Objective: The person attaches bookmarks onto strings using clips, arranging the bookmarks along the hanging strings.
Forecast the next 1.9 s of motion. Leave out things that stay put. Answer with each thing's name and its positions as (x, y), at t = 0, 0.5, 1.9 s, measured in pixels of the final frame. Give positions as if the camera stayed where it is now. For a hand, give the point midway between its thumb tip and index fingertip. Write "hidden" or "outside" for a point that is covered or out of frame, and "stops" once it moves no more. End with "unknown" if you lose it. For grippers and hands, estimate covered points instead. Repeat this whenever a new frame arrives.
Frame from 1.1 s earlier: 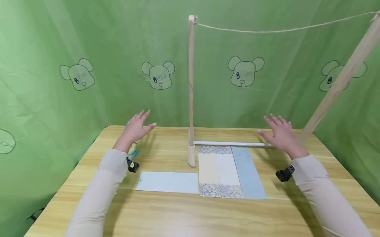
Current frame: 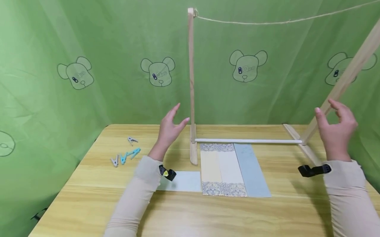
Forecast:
wooden rack with string: (248, 141) (248, 141) (239, 141)
left hand: (193, 111) (201, 110) (193, 110)
right hand: (330, 103) (341, 105) (319, 110)

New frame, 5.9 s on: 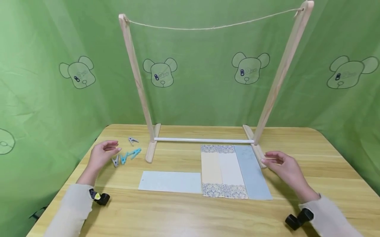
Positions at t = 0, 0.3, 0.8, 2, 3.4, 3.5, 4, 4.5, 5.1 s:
blue-grey bookmark: (253, 172) (253, 172) (253, 172) (248, 171) (248, 170) (248, 168) (246, 152) (241, 127) (239, 106)
grey clothespin: (116, 161) (116, 161) (116, 161) (117, 158) (116, 156) (116, 155) (116, 152) (125, 130) (154, 113)
left hand: (130, 144) (124, 150) (124, 157) (129, 155) (130, 155) (130, 154) (128, 143) (136, 123) (166, 107)
right hand: (272, 156) (270, 164) (268, 171) (263, 173) (265, 167) (266, 165) (264, 152) (261, 131) (259, 112)

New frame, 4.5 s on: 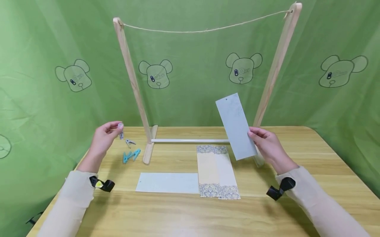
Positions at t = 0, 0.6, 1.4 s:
blue-grey bookmark: (236, 126) (234, 106) (232, 83)
grey clothespin: (121, 132) (150, 114) (176, 74)
left hand: (133, 124) (162, 108) (187, 68)
right hand: (256, 130) (253, 111) (252, 91)

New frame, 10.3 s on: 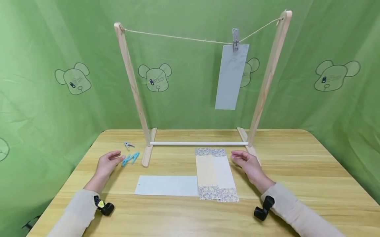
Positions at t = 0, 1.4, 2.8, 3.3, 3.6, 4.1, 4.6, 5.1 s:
white bookmark with patterned ends: (224, 174) (224, 174) (230, 170) (231, 170) (231, 170) (231, 169) (230, 166) (226, 151)
turquoise clothespin: (126, 160) (126, 161) (122, 161) (120, 161) stops
right hand: (241, 155) (234, 162) (239, 161) (240, 161) (240, 161) (240, 161) (240, 156) (240, 143)

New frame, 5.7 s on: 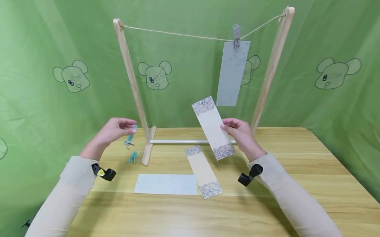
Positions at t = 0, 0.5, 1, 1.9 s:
white bookmark with patterned ends: (213, 128) (209, 109) (205, 96) (204, 83)
turquoise clothespin: (132, 135) (152, 110) (166, 78) (192, 30)
left hand: (146, 127) (166, 102) (178, 70) (203, 16)
right hand: (230, 124) (227, 108) (223, 95) (222, 84)

